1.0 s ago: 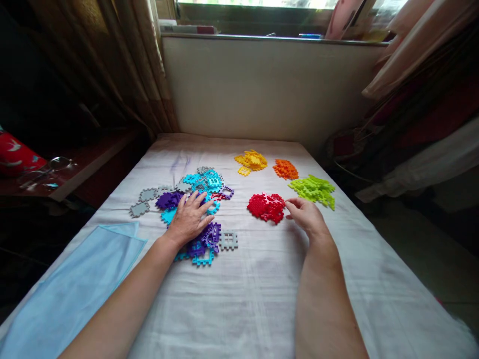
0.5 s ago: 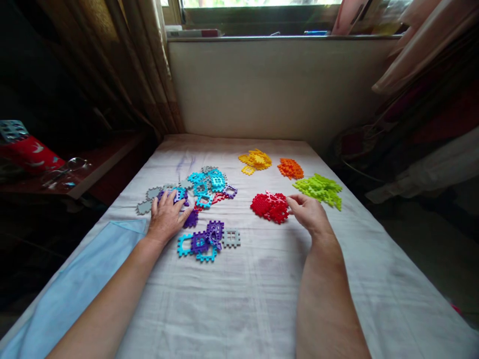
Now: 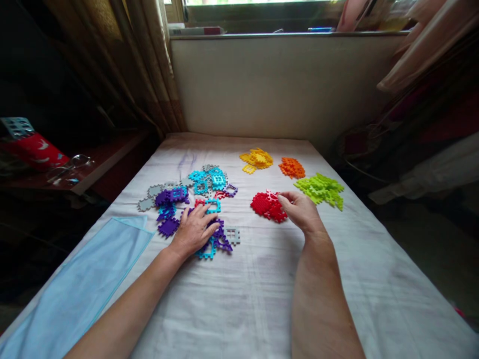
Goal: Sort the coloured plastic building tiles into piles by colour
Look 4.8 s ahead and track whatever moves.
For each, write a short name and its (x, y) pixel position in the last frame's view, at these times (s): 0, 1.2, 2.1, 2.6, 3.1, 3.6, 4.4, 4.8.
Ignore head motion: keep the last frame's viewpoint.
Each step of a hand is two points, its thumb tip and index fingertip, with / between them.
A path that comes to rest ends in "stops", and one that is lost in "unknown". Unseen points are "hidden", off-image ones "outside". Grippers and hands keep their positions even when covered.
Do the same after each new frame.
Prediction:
pile of red tiles: (267, 205) (267, 205) (267, 205) (267, 205) (267, 205) (268, 205) (264, 181) (265, 179)
red tile: (198, 205) (231, 203) (277, 200) hidden hidden hidden hidden hidden
red tile: (220, 194) hidden (223, 194) (231, 198) (260, 198) hidden hidden hidden
left hand: (217, 224)/(218, 217) (228, 204)/(228, 194) (217, 200)/(217, 200) (226, 204)/(226, 204) (244, 206)/(245, 195) (184, 211)/(187, 204) (174, 210)/(176, 204) (194, 219)/(194, 208)
right hand: (278, 197)/(275, 198) (249, 202)/(247, 197) (283, 198)/(282, 203) (287, 190)/(284, 192) (265, 192)/(262, 193) (278, 194)/(282, 190) (257, 185)/(266, 173) (254, 187)/(261, 173)

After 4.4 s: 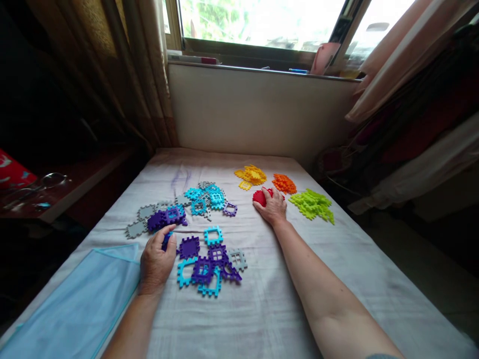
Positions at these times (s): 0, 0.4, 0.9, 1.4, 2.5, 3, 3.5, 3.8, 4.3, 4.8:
heap of purple, blue and grey tiles: (193, 229) (193, 231) (190, 224) (193, 224) (204, 234) (205, 238) (200, 240) stops
light blue window tile: hidden hidden hidden hidden (244, 241) (248, 244) (249, 233) (264, 228) stops
left hand: (172, 235)/(174, 227) (196, 244)/(195, 230) (226, 252)/(224, 229) (181, 208)/(175, 204) (207, 246)/(202, 225) (170, 237)/(173, 229) (158, 232)/(162, 230) (158, 233)/(163, 230) (166, 233)/(171, 229) (168, 233)/(172, 229)
right hand: (255, 201)/(262, 190) (253, 204)/(259, 190) (249, 214)/(249, 204) (235, 210)/(237, 200) (243, 218)/(237, 215) (243, 249)/(241, 234) (251, 239)/(253, 230) (264, 233)/(266, 226) (216, 250)/(215, 239) (207, 266)/(212, 245)

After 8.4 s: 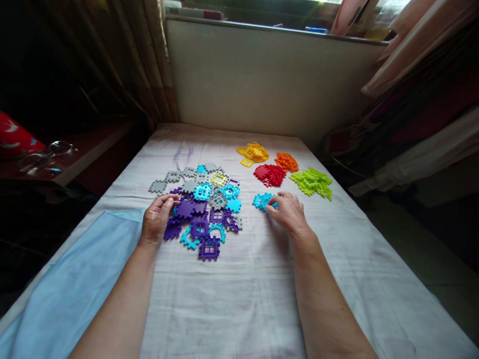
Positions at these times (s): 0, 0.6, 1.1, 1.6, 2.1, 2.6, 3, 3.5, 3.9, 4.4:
light blue frame tile: (217, 233) (217, 233) (215, 233) (232, 213) (273, 202) (271, 203) (269, 204) (269, 204) hidden hidden
light blue frame tile: (190, 237) (190, 237) (190, 237) (190, 237) (190, 237) (190, 237) (189, 238) (191, 226) (276, 198) hidden
left hand: (174, 199)/(177, 197) (174, 199)/(176, 197) (175, 199)/(177, 198) (174, 199)/(176, 198) (174, 199)/(177, 197) (173, 200)/(176, 198) (174, 199)/(177, 197) (174, 199)/(177, 198) (174, 199)/(177, 198) (197, 212)/(199, 209)
right hand: (269, 207)/(268, 207) (227, 238)/(217, 227) (221, 240)/(218, 231) (243, 212)/(242, 217) (282, 203)/(278, 208) (251, 198)/(247, 198) (191, 254)/(189, 243) (196, 230)/(195, 234) (273, 198)/(273, 199) (254, 198)/(249, 196)

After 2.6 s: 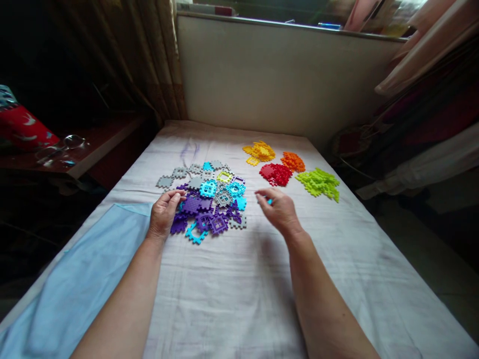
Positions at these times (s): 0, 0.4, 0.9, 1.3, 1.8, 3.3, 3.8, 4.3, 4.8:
light blue frame tile: (197, 233) (195, 233) (198, 220) (282, 196) hidden hidden hidden hidden hidden
light blue solid tile: (240, 202) (240, 202) (240, 202) (240, 202) (240, 202) (274, 203) (274, 205) stops
light blue tile: hidden hidden hidden hidden hidden (241, 191) (241, 191) (240, 191) (281, 187)
left hand: (181, 194)/(183, 193) (181, 194)/(183, 192) (181, 194)/(183, 193) (181, 194)/(183, 193) (203, 207)/(204, 205) (163, 187)/(169, 189) stops
right hand: (257, 196)/(252, 195) (196, 248)/(194, 237) (203, 224)/(202, 228) (278, 197)/(279, 197) (259, 195)/(255, 194) (281, 200)/(280, 199) (264, 196)/(259, 193) (234, 208)/(233, 204) (272, 192)/(268, 194)

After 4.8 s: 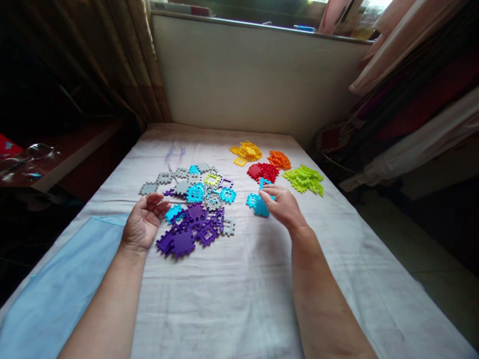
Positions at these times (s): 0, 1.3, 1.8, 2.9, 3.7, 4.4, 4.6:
light blue tile: (267, 186) (275, 200) (275, 200) hidden hidden hidden hidden
light blue tile: (228, 195) (228, 195) (226, 195) (277, 206) (276, 206) (276, 206) hidden
light blue frame tile: hidden hidden (214, 197) (214, 197) (213, 196) (221, 200) (241, 195)
right hand: (259, 192)/(255, 194) (208, 221)/(209, 209) (220, 208)/(216, 204) (284, 203)/(278, 201) (225, 208)/(218, 203) (223, 208)/(222, 205) (242, 199)/(242, 199)

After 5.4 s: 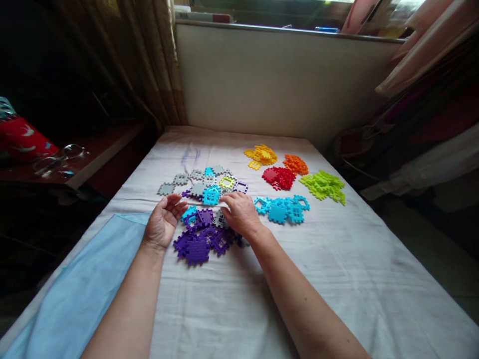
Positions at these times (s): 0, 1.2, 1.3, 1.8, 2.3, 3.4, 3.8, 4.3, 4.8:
light blue window tile: (212, 195) (267, 201) (269, 202) hidden hidden hidden hidden hidden hidden
light blue tile: hidden (213, 192) (213, 192) (213, 192) (215, 194) (279, 200) hidden hidden hidden
light blue solid tile: (189, 213) (189, 213) (189, 213) (189, 213) (189, 213) (189, 213) (189, 213) (185, 214) (204, 194)
left hand: (167, 197)/(172, 197) (167, 197)/(173, 196) (167, 197)/(173, 196) (165, 197)/(171, 196) (166, 197)/(172, 196) (167, 198)/(172, 196) (172, 200)/(184, 198) (138, 200)/(149, 195) (140, 198)/(150, 194)
right hand: (222, 207)/(217, 202) (268, 202)/(267, 197) (267, 202)/(267, 197) (219, 203)/(217, 199) (212, 205)/(221, 192) (282, 200)/(271, 191) (232, 206)/(224, 205) (183, 223)/(191, 209) (207, 190)/(206, 189)

